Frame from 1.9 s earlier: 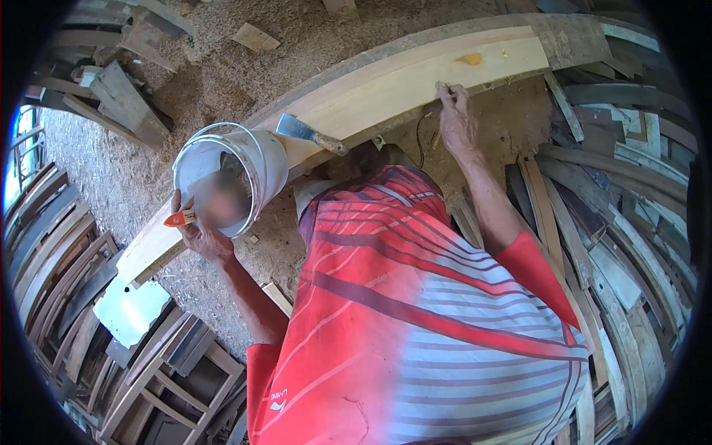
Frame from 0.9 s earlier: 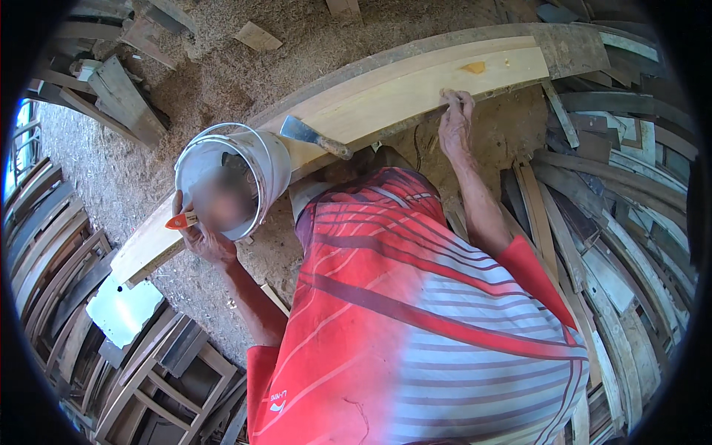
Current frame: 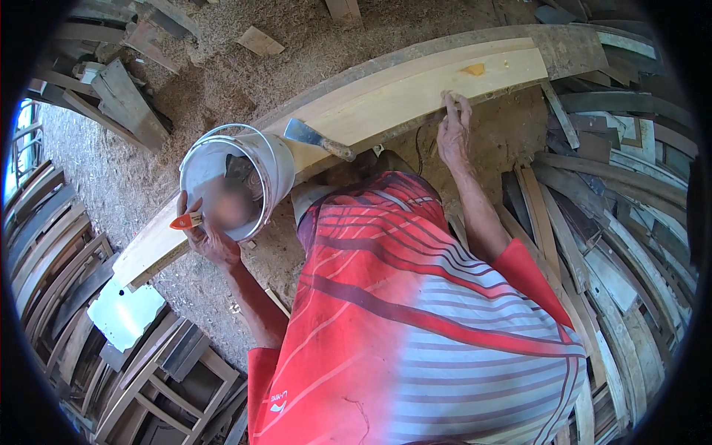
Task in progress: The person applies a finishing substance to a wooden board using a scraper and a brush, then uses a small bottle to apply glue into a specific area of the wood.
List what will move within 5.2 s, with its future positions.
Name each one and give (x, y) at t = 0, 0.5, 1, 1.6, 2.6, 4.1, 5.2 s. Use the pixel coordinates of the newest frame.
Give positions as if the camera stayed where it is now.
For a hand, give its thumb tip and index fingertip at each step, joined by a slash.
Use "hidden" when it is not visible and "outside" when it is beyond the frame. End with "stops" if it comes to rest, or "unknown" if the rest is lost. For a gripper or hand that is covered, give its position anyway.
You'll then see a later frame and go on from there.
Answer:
right hand: (448, 122)/(449, 93) (446, 117)/(442, 91) (448, 121)/(448, 94) (445, 121)/(448, 94) (446, 117)/(447, 93) (449, 121)/(451, 91) (379, 131)/(379, 104)

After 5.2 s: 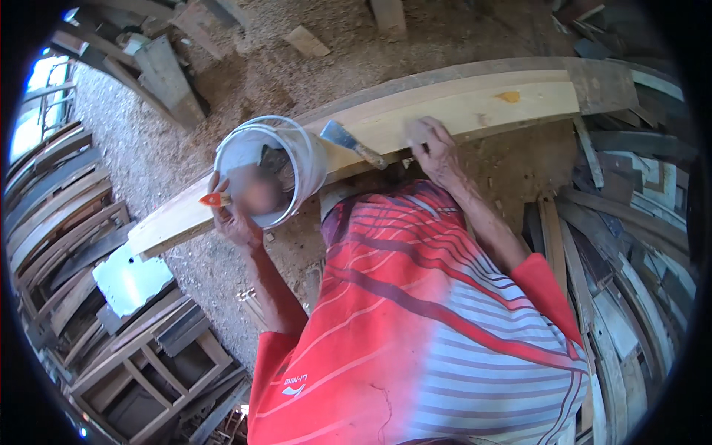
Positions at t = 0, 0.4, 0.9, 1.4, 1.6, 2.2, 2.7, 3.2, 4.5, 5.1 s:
white plastic bucket: (269, 172) (269, 172) (269, 172) (271, 171) (270, 171) (269, 175) (190, 213) (178, 228) (178, 216) (179, 217)
metal scraper with wooden handle: (353, 144) (352, 137) (511, 141) (510, 134) (505, 129) (476, 120) (416, 130) (291, 167) (257, 178) (336, 146)
paintbrush with orange-tipped handle: (226, 199) (228, 196) (251, 164) stops
left hand: (234, 192)/(227, 179) (232, 197)/(213, 187) (236, 203)/(210, 194) (241, 198)/(220, 187) (241, 199)/(219, 188) (244, 206)/(241, 195) (185, 242)/(186, 232) (178, 251)/(181, 241) (178, 244)/(186, 234) (176, 247)/(176, 236)
right hand: (414, 144)/(418, 119) (360, 150)/(359, 134) (514, 153)/(515, 135) (522, 149)/(515, 129) (517, 144)/(508, 124) (494, 128)/(481, 113) (440, 133)/(423, 120) (315, 162)/(301, 155) (283, 178)/(273, 170) (351, 156)/(352, 138)

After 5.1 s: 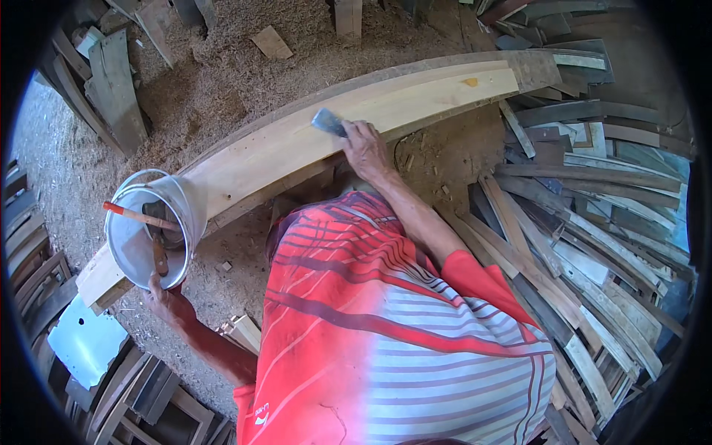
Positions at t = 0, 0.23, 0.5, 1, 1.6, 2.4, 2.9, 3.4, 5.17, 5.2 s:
white plastic bucket: (155, 229) (188, 189) (267, 146) (279, 143) (276, 142) (307, 140) (322, 144) (249, 168) (157, 246) (158, 246)
metal scraper with wooden handle: (337, 128) (373, 117) (403, 110) (476, 117) (406, 106) hidden hidden hidden (408, 114) (408, 114)
paintbrush with orange-tipped handle: (142, 217) (142, 217) (142, 217) (142, 217) (142, 217) (142, 217) (142, 217) (269, 153) (145, 269) (144, 272)
left hand: (152, 273)/(146, 263) (174, 239)/(167, 228) (241, 185)/(234, 172) (252, 173)/(243, 163) (248, 175)/(244, 170) (305, 176)/(274, 144) (309, 163)/(284, 133) (234, 214)/(206, 177) (176, 281)/(157, 262) (177, 281)/(160, 262)
right hand: (346, 140)/(346, 123) (375, 129)/(378, 112) (400, 124)/(404, 109) (476, 129)/(471, 121) (413, 118)/(407, 103) (310, 150)/(305, 147) (325, 135)/(314, 131) (243, 164)/(232, 150) (149, 239)/(143, 238) (148, 241)/(141, 242)

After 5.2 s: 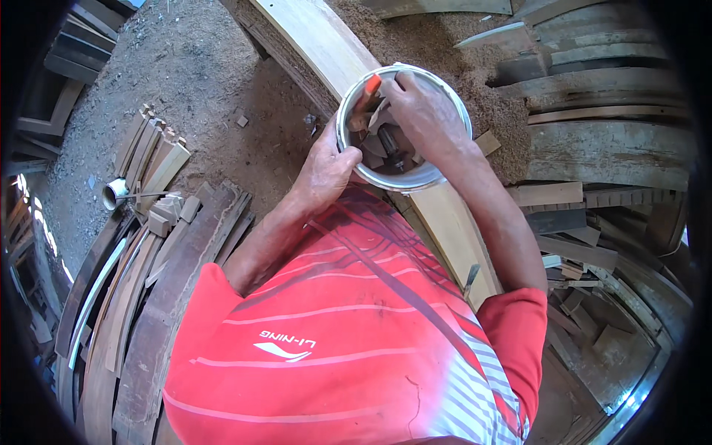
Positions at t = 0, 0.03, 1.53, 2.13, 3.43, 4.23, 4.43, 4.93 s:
white plastic bucket: (403, 128) (402, 128) (429, 260) (411, 280) (375, 74) (370, 71) stops
paintbrush with orange-tipped handle: (365, 100) (364, 99) (358, 48) stops
left hand: (361, 150)/(362, 110) (360, 151)/(361, 112) (400, 270)/(415, 229) (394, 283)/(413, 250) (330, 75)/(338, 55) (331, 60)/(321, 50) (327, 60)/(317, 46) (303, 118)/(305, 113)
right hand: (398, 107)/(396, 97) (396, 107)/(394, 95) (410, 242)/(405, 226) (394, 273)/(390, 263) (418, 195)/(418, 194) (403, 174)/(405, 174) stops

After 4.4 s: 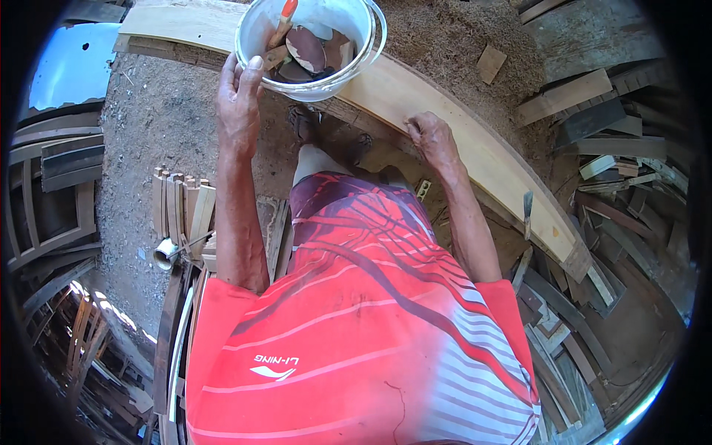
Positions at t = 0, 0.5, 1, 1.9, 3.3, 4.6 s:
left hand: (255, 58)/(248, 49) (274, 120)/(277, 113) (396, 131)/(397, 135) (401, 122)/(402, 130) (407, 121)/(403, 126) (405, 124)/(398, 133)
right hand: (409, 125)/(412, 123) (413, 128)/(415, 125) (410, 127)/(412, 123) (408, 127)/(411, 124) (424, 136)/(425, 132) (427, 135)/(428, 130)

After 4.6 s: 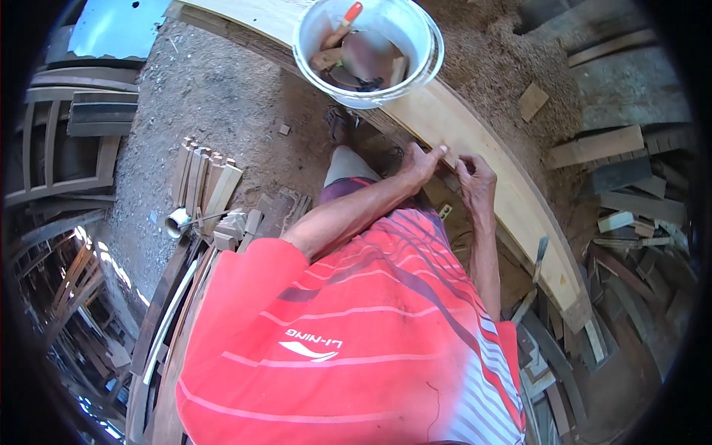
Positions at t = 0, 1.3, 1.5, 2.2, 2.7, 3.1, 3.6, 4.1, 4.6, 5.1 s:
left hand: (441, 146)/(432, 153) (315, 107)/(319, 109) (277, 58)/(282, 63) (276, 22)/(284, 29) (274, 20)/(282, 32) (276, 22)/(283, 29) (278, 23)/(285, 28) (269, 19)/(278, 27) stops
right hand: (460, 162)/(462, 157) (397, 144)/(396, 133) (299, 52)/(296, 42) (274, 19)/(279, 17) (271, 22)/(278, 19) (268, 25)/(277, 21) (266, 23)/(273, 21) (267, 24)/(271, 17) (274, 33)/(274, 23) (275, 26)/(276, 18)

